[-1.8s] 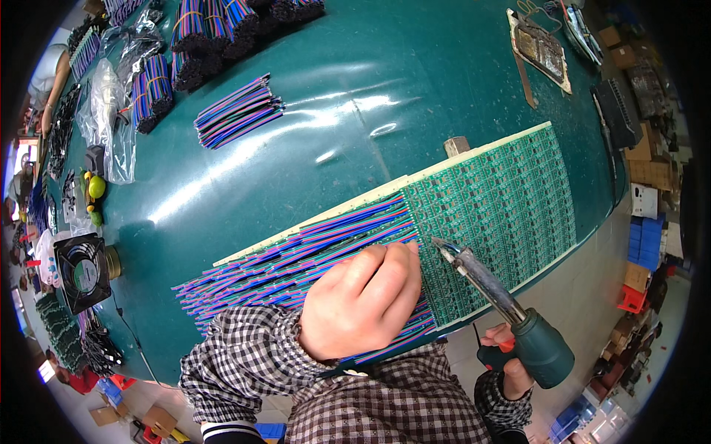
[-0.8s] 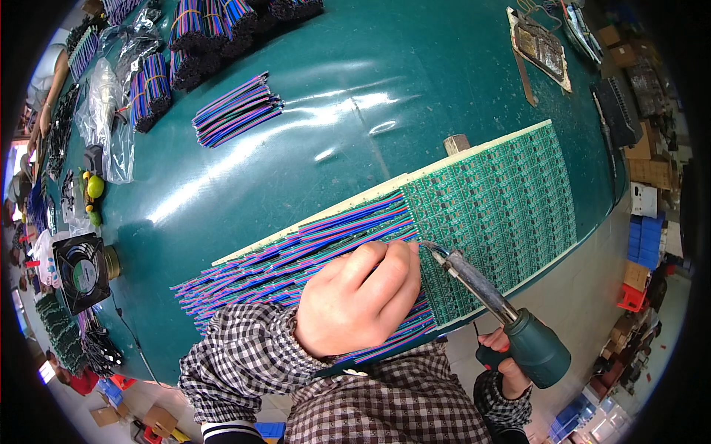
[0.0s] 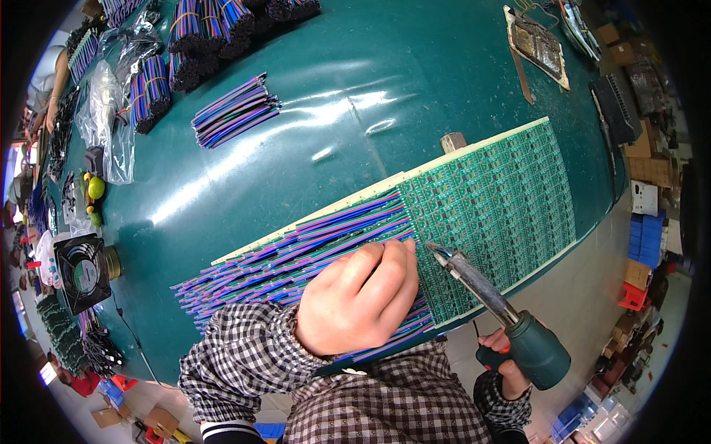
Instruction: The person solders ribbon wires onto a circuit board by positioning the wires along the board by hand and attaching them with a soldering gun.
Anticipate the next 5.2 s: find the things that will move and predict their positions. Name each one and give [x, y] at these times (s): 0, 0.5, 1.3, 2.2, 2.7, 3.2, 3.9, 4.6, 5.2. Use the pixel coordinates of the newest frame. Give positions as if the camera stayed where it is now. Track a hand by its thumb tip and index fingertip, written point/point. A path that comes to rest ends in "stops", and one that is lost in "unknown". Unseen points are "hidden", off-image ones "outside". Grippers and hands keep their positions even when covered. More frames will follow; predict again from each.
green soldering gun: [520, 327] [519, 327] [522, 328] [577, 268] [578, 270] [576, 279] [556, 309] [524, 326] [528, 325]
multicolored ribbon wire: hidden hidden hidden hidden [271, 135] [249, 138] [403, 250] [406, 248] [409, 248]
right hand: [488, 373]/[493, 335] [487, 371]/[493, 332] [485, 377]/[491, 338] [579, 301]/[556, 266] [578, 300]/[555, 270] [577, 316]/[549, 279] [549, 351]/[526, 311] [493, 368]/[499, 333] [495, 370]/[495, 337]

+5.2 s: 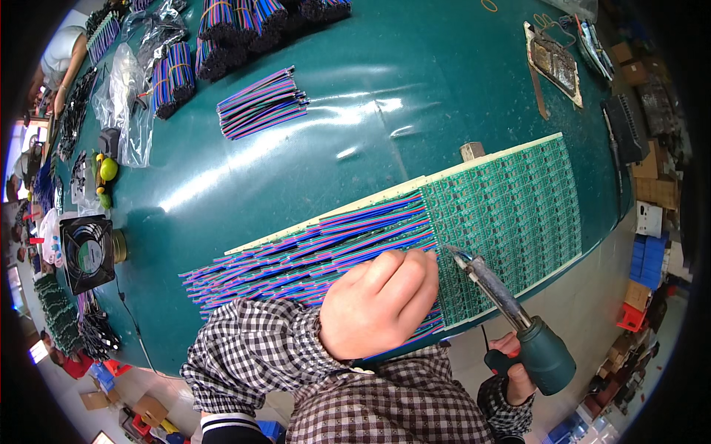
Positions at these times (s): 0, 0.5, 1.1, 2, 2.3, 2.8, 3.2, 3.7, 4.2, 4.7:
green soldering gun: [532, 333] [538, 333] [528, 335] [556, 327] [541, 334] [532, 334] [531, 334] [540, 334] [537, 336] [531, 336]
right hand: [499, 376]/[499, 344] [512, 375]/[518, 330] [497, 377]/[504, 342] [541, 371]/[537, 323] [516, 376]/[522, 332] [504, 374]/[505, 343] [503, 375]/[504, 344] [510, 378]/[519, 335] [507, 379]/[515, 337] [498, 379]/[510, 338]

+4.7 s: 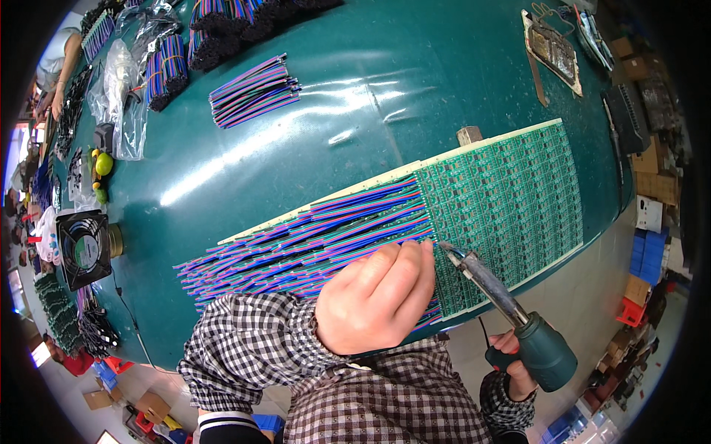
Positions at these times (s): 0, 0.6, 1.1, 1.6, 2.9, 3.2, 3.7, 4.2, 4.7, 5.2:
green soldering gun: [531, 327] [536, 328] [559, 307] [576, 274] [570, 297] [563, 312] [537, 331] [537, 330] [531, 331] [525, 330]
multicolored ribbon wire: [421, 241] [420, 240] [395, 238] hidden hidden hidden hidden hidden hidden hidden
left hand: [408, 273]/[422, 246] [405, 276]/[423, 245] [405, 281]/[422, 244] [277, 139]/[274, 133] [409, 283]/[428, 254] [405, 288]/[429, 252] [406, 285]/[427, 252] [408, 287]/[429, 255] stops
right hand: [498, 372]/[509, 330] [502, 371]/[513, 325] [545, 355]/[530, 303] [575, 309]/[554, 270] [566, 336]/[542, 290] [555, 353]/[537, 309] [517, 374]/[518, 322] [513, 373]/[520, 324] [496, 373]/[501, 338] [496, 373]/[494, 340]

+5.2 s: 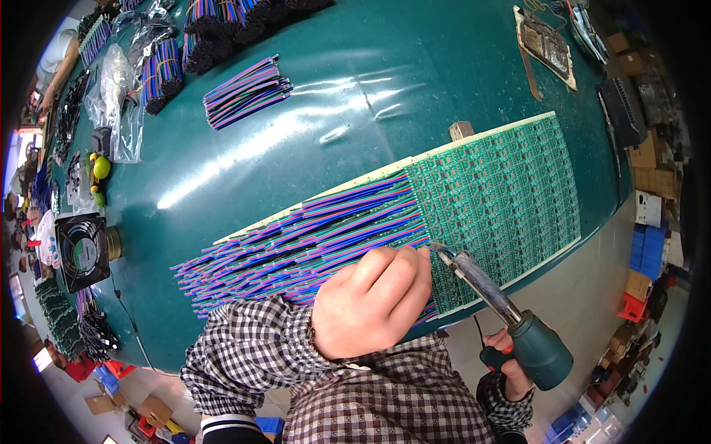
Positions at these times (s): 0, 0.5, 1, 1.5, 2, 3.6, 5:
right hand: [496, 371]/[494, 338] [505, 370]/[514, 323] [500, 370]/[510, 328] [492, 370]/[501, 333] [500, 372]/[518, 322] [494, 376]/[503, 333] [497, 373]/[508, 331]

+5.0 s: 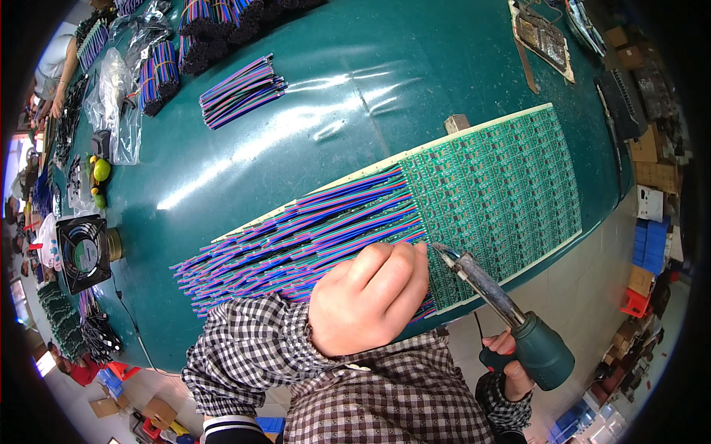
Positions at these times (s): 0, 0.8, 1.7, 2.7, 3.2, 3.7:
green soldering gun: [528, 327] [532, 328] [594, 264] [588, 275] stops
multicolored ribbon wire: hidden hidden hidden [272, 115] [273, 120] [277, 132]
left hand: [399, 281]/[419, 247] [400, 282]/[420, 248] [246, 131]/[244, 124] [259, 122]/[261, 111] [259, 131]/[263, 122] [270, 143]/[264, 136]
right hand: [497, 370]/[509, 327] [502, 371]/[518, 321] [591, 293]/[573, 260] [584, 308]/[565, 274] [581, 314]/[561, 277] [580, 316]/[559, 279]

